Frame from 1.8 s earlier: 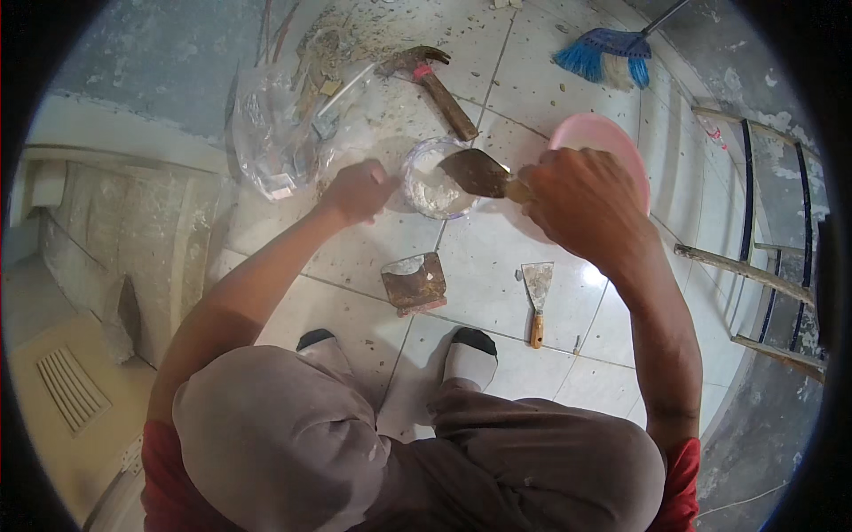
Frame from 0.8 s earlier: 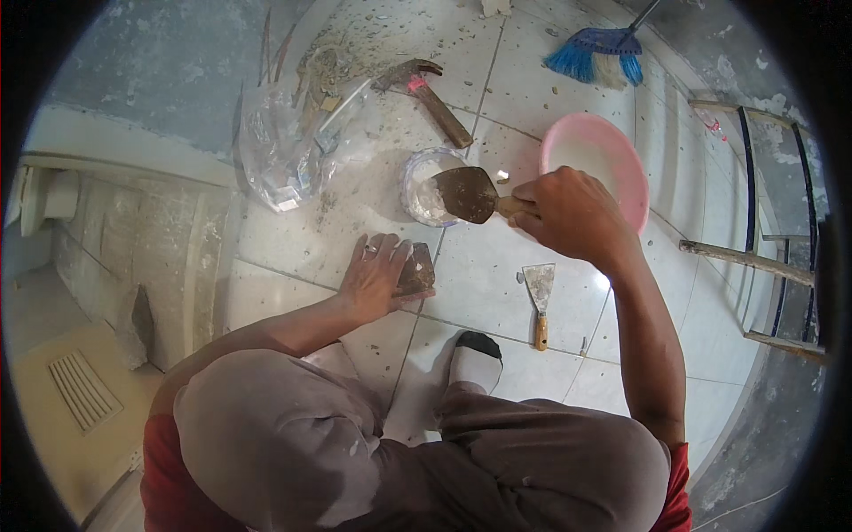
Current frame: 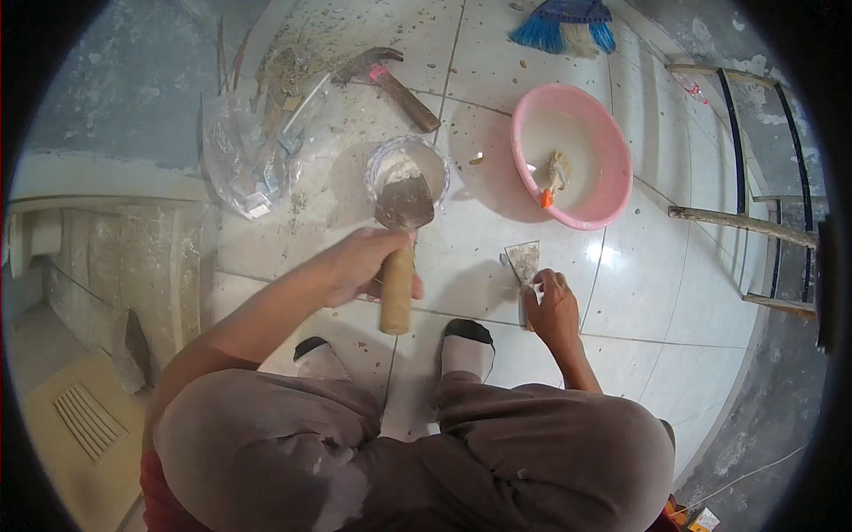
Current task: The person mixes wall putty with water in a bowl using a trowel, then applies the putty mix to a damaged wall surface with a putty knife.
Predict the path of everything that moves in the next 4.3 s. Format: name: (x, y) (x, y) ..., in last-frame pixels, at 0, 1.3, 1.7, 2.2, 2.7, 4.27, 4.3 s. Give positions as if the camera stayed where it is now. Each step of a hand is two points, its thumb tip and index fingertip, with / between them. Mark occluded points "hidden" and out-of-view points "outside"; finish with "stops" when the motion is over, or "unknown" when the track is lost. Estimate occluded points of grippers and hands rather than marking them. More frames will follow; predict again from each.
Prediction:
pointed trowel with wooden handle: (401, 237) (370, 249) (354, 244) (331, 211) (325, 210) (217, 158) (183, 147)
putty knife with orange handle: (526, 274) (415, 206) (424, 200) (439, 208) (438, 212) (436, 77) (425, 55)
left hand: (411, 233)/(412, 260) (379, 292)/(365, 266) (360, 287)/(346, 262) (306, 245)/(301, 225) (306, 239)/(297, 211) (189, 210)/(167, 185) (156, 203)/(131, 176)
right hand: (521, 296)/(531, 276) (425, 254)/(430, 221) (437, 241)/(440, 207) (462, 238)/(461, 206) (460, 253)/(460, 220) (482, 132)/(469, 94) (479, 101)/(464, 67)

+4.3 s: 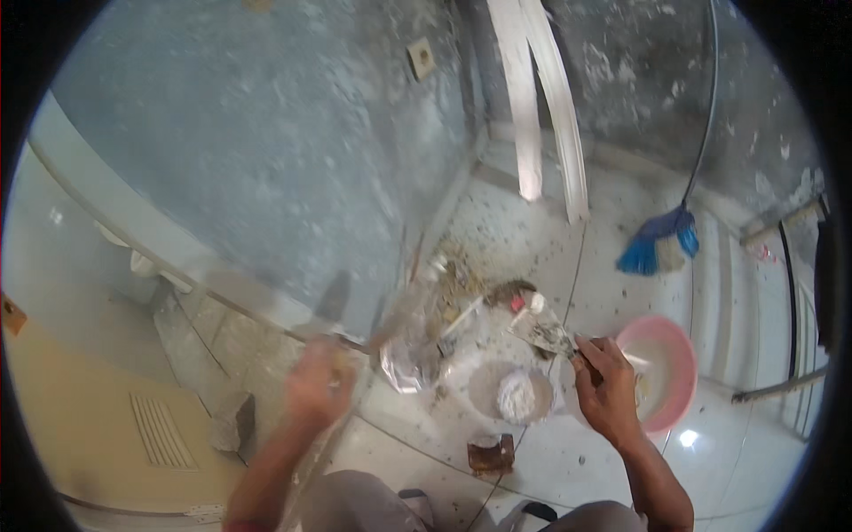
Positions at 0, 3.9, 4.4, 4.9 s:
putty knife with orange handle: (554, 336) (274, 29) (290, 54) (295, 25)
right hand: (581, 359)/(576, 334) (297, 46)/(297, 36) (306, 68)/(312, 59) (310, 43)/(315, 36)

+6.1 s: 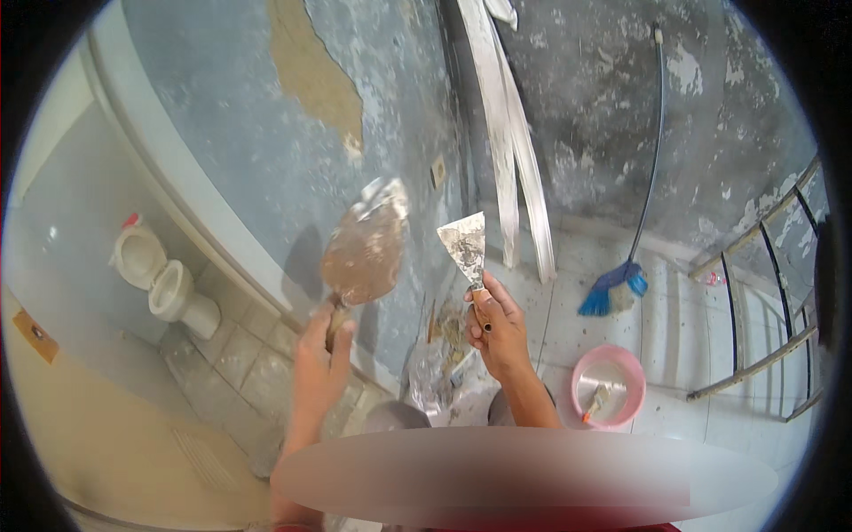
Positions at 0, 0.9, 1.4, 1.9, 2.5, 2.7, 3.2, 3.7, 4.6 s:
pointed trowel with wooden handle: (357, 269) (350, 393) (365, 419) (354, 425) (371, 377) (369, 384) (367, 406) (284, 404) (267, 422)
putty knife with orange handle: (470, 261) (427, 340) (372, 361) (396, 378) (408, 407) (407, 400) (436, 382) (405, 179) (379, 171)
left hand: (349, 323)/(339, 298) (348, 427)/(365, 428) (362, 449)/(384, 444) (354, 461)/(372, 459) (367, 420)/(366, 415) (363, 424)/(363, 417) (334, 424)/(343, 410) (295, 437)/(292, 429) (281, 449)/(277, 442)
right hand: (483, 293)/(477, 271) (448, 368)/(442, 344) (414, 381)/(385, 367) (443, 387)/(405, 381) (444, 427)/(426, 408) (444, 417)/(428, 405) (475, 385)/(455, 378) (405, 219)/(410, 193) (390, 220)/(388, 186)

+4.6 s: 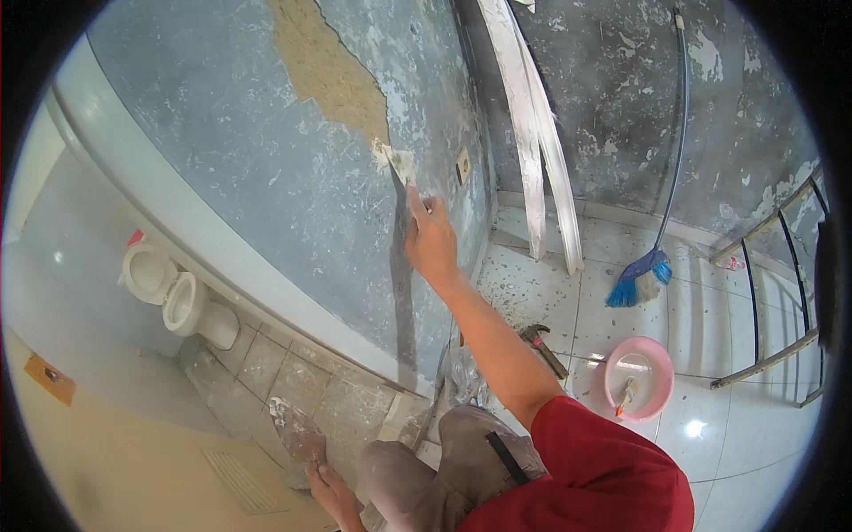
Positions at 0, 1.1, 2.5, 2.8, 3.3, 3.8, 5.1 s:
pointed trowel with wooden handle: (304, 443) (300, 443) (524, 385) (525, 391) (529, 390) (502, 379) (495, 384)
putty knife with orange handle: (405, 174) (399, 202) (559, 419) (557, 419) (561, 418) (563, 418) (542, 357)
left hand: (322, 470)/(316, 461) (319, 466)/(316, 459) (535, 402)/(522, 398) (536, 408)/(525, 406) (537, 405)/(528, 404) (511, 393)/(513, 393) (492, 424)/(490, 426)
right hand: (420, 226)/(417, 191) (429, 228)/(418, 209) (570, 425)/(569, 424) (566, 424)/(566, 419) (568, 424)/(568, 418) (575, 428)/(572, 425) (568, 368)/(557, 359)

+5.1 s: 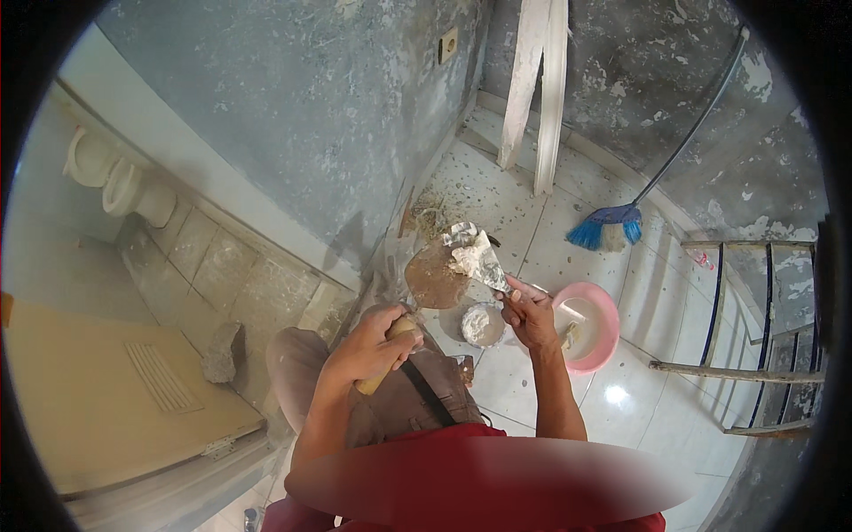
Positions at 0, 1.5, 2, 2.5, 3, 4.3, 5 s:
pointed trowel with wooden handle: (429, 289) (412, 248) (415, 235) (412, 236) (399, 200) (341, 302) (370, 259)
putty knife with orange handle: (489, 270) (486, 217) (462, 207) (455, 214) (455, 176) (347, 11) (350, 15)
left hand: (417, 336)/(415, 338) (414, 297)/(414, 288) (438, 283)/(427, 274) (420, 272)/(420, 271) (402, 240)/(418, 250) (337, 335)/(355, 332) (366, 282)/(383, 286)
right hand: (516, 292)/(506, 278) (518, 240)/(509, 233) (481, 249)/(486, 228) (467, 253)/(474, 232) (487, 212)/(479, 194) (343, 72)/(347, 35) (346, 75)/(343, 43)

